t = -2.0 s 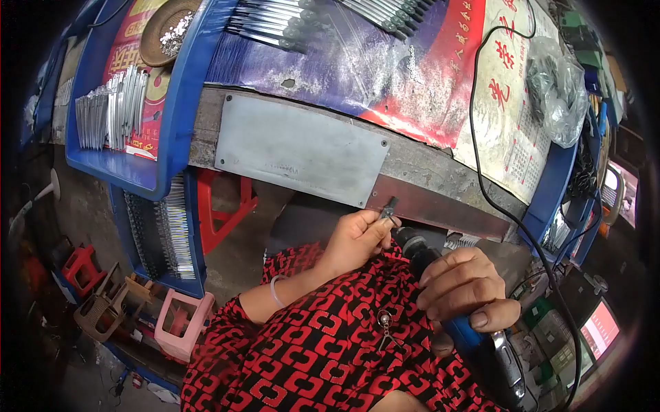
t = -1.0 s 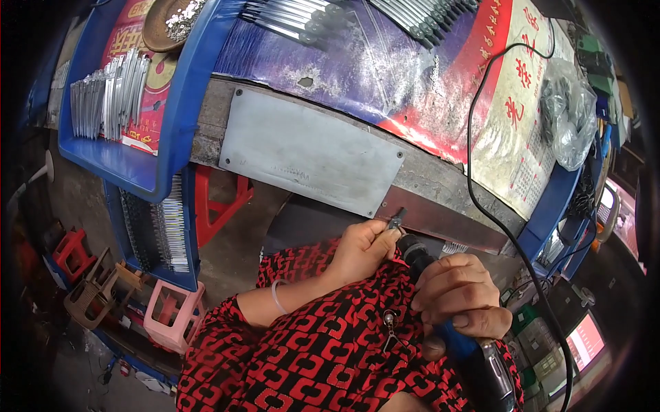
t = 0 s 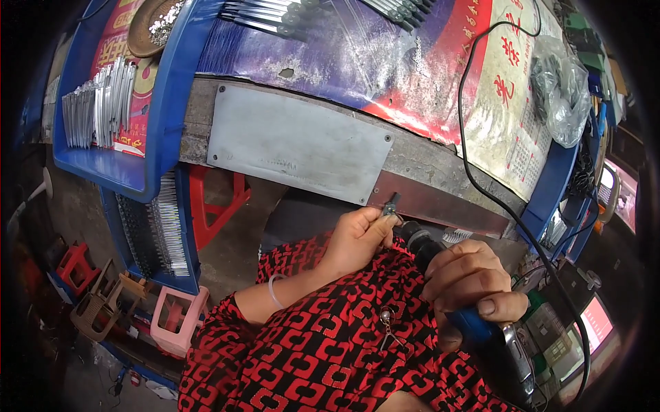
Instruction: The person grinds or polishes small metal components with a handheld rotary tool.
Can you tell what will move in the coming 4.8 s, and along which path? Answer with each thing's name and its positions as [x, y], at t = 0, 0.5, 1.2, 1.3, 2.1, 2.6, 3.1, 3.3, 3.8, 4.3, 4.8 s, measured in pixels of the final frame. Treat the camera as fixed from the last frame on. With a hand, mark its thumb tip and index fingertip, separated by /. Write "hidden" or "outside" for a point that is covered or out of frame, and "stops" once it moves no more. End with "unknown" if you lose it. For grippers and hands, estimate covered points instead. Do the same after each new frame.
blue and black corded rotary tool: [471, 324] [462, 323] [518, 288] [509, 218] [447, 167] stops
metal drawing compass with dark head: [389, 211] [388, 212] [387, 218] [388, 224] [395, 210] [382, 219] [377, 221] [380, 220] [384, 220] [388, 221] [374, 210]
left hand: [390, 217]/[398, 224] [391, 222]/[400, 222] [394, 221]/[392, 229] [391, 234]/[393, 215] [392, 218]/[399, 205] [380, 226]/[391, 210] [372, 224]/[379, 212] [381, 225]/[386, 219] [379, 221]/[386, 211] [399, 219]/[413, 211] [364, 202]/[384, 202]
right hand: [437, 349]/[487, 305] [427, 343]/[470, 303] [499, 303]/[537, 259] [459, 225]/[500, 177] [381, 244]/[384, 241] [366, 246]/[366, 245] [364, 249]/[364, 250] [372, 240]/[368, 250] [371, 240]/[363, 249] [378, 243]/[364, 247] [444, 187]/[469, 154]

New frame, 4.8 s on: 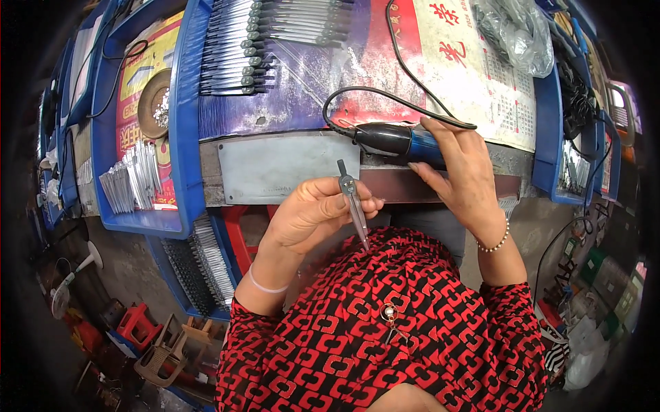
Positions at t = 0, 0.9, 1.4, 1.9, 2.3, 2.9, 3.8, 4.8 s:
blue and black corded rotary tool: [421, 145] [469, 286] [446, 291] [433, 291] [434, 283] [445, 281] [443, 176] [454, 176]
metal drawing compass with dark head: [354, 203] [387, 206] [390, 208] [391, 208] [391, 209] [393, 209] [386, 221] [404, 215]
left hand: [340, 198]/[364, 194] [389, 211]/[401, 215] [393, 212]/[404, 215] [394, 212]/[399, 228] [393, 213]/[399, 228] [394, 215]/[405, 216] [401, 225]/[396, 217] [398, 221]/[401, 203]
right hand: [424, 165]/[430, 126] [448, 326]/[497, 265] [447, 296]/[450, 278] [426, 293]/[429, 272] [413, 318]/[434, 258] [440, 287]/[445, 263] [421, 211]/[409, 176] [440, 194]/[423, 170]

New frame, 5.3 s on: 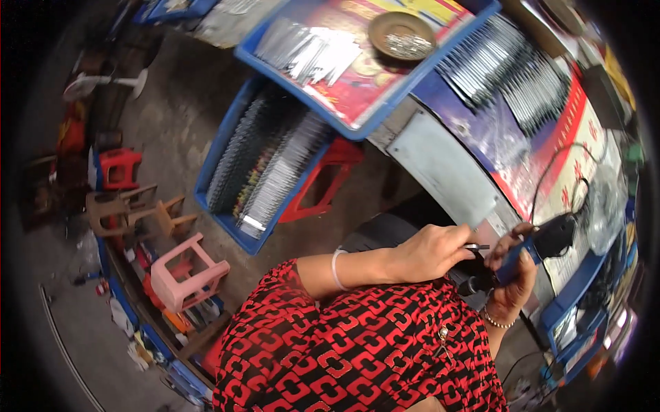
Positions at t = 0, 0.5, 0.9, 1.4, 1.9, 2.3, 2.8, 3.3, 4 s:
blue and black corded rotary tool: [523, 257] [537, 245] [545, 263] [541, 261] [572, 286] [588, 336] [579, 333] [584, 320] [583, 315]
metal drawing compass with dark head: [469, 247] [259, 196] [297, 142] hidden hidden hidden hidden hidden hidden
left hand: [464, 252]/[468, 240] [254, 187]/[255, 182] [301, 136]/[297, 134] [306, 136]/[292, 131] [285, 153]/[286, 151] [445, 203]/[444, 202] [571, 123]/[574, 117] [552, 76]/[559, 74] [582, 88]/[589, 84]
right hand: [522, 254]/[520, 223] [531, 251]/[528, 213] [537, 267]/[538, 232] [528, 268]/[530, 231] [562, 296]/[565, 258] [586, 352]/[597, 320] [576, 340]/[582, 315] [580, 323]/[584, 301] [574, 316]/[582, 292]

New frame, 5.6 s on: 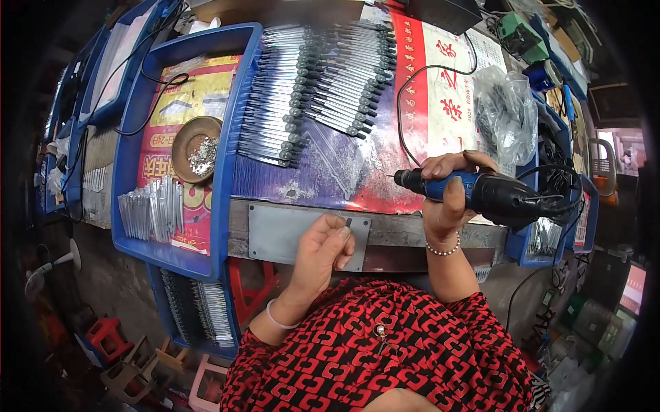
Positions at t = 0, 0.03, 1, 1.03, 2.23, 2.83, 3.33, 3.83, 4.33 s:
blue and black corded rotary tool: [472, 193] [472, 191] [512, 247] [514, 244] [503, 258] [516, 258] [517, 244] [497, 225] [500, 230]
metal drawing compass with dark head: [343, 231] [344, 230] [370, 225] [369, 226] [358, 234] [382, 207] [384, 214] [397, 232] [388, 221]
left hand: [345, 230]/[346, 226] [344, 229]/[346, 225] [375, 207]/[382, 211] [372, 205]/[379, 210] [339, 218]/[366, 226] [390, 213]/[379, 200] [389, 221]/[383, 210] [404, 237]/[395, 228] [397, 225]/[388, 214]
right hand: [451, 180]/[474, 152] [450, 177]/[473, 151] [510, 272]/[527, 210] [511, 271]/[530, 210] [508, 284]/[525, 219] [513, 282]/[528, 225] [516, 266]/[528, 214] [493, 231]/[510, 191] [498, 242]/[517, 199]

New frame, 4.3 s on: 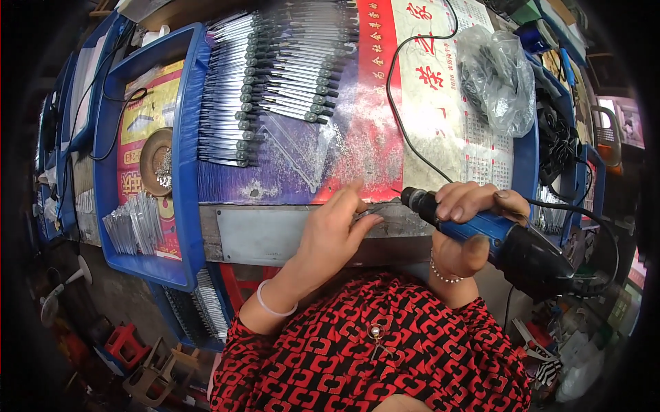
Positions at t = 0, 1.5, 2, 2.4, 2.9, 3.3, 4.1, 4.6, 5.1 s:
blue and black corded rotary tool: [487, 234] [492, 317] [501, 320] [438, 262] [465, 246] [470, 244] [472, 245] [471, 258] [499, 297]
metal drawing compass with dark head: [363, 213] [360, 237] [340, 240] hidden hidden hidden hidden hidden [345, 270]
left hand: [374, 217]/[362, 206] [359, 215]/[372, 223] [326, 228]/[344, 239] [377, 209]/[381, 217] [327, 201]/[335, 198] [300, 204]/[309, 191] [297, 196]/[315, 201] [341, 228]/[340, 217] [347, 270]/[345, 259]
right hand: [482, 251]/[511, 191] [470, 362]/[526, 287] [451, 341]/[505, 279] [412, 279]/[456, 238] [443, 263]/[482, 223] [451, 271]/[481, 214] [452, 271]/[487, 218] [443, 290]/[482, 224] [488, 309]/[502, 253]

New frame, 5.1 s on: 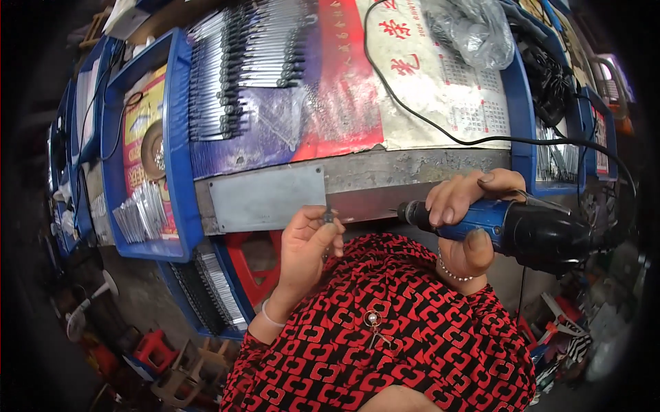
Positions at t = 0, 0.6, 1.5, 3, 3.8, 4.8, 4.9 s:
blue and black corded rotary tool: [495, 226] [461, 239] [401, 197] [377, 295] [366, 290] [377, 294] [371, 292]
metal drawing compass with dark head: [327, 225] [351, 234] [360, 224] [365, 224] stops
left hand: [329, 224]/[327, 214] [353, 234]/[355, 228] [361, 223]/[372, 233] [369, 229]/[375, 244] [372, 228]/[376, 248] [370, 228]/[380, 238] [372, 229]/[380, 240]
right hand: [480, 239]/[490, 171] [429, 256]/[452, 196] [371, 225]/[374, 191] [370, 306]/[372, 281] [358, 296]/[362, 270] [367, 289]/[376, 271] [361, 322]/[360, 269]

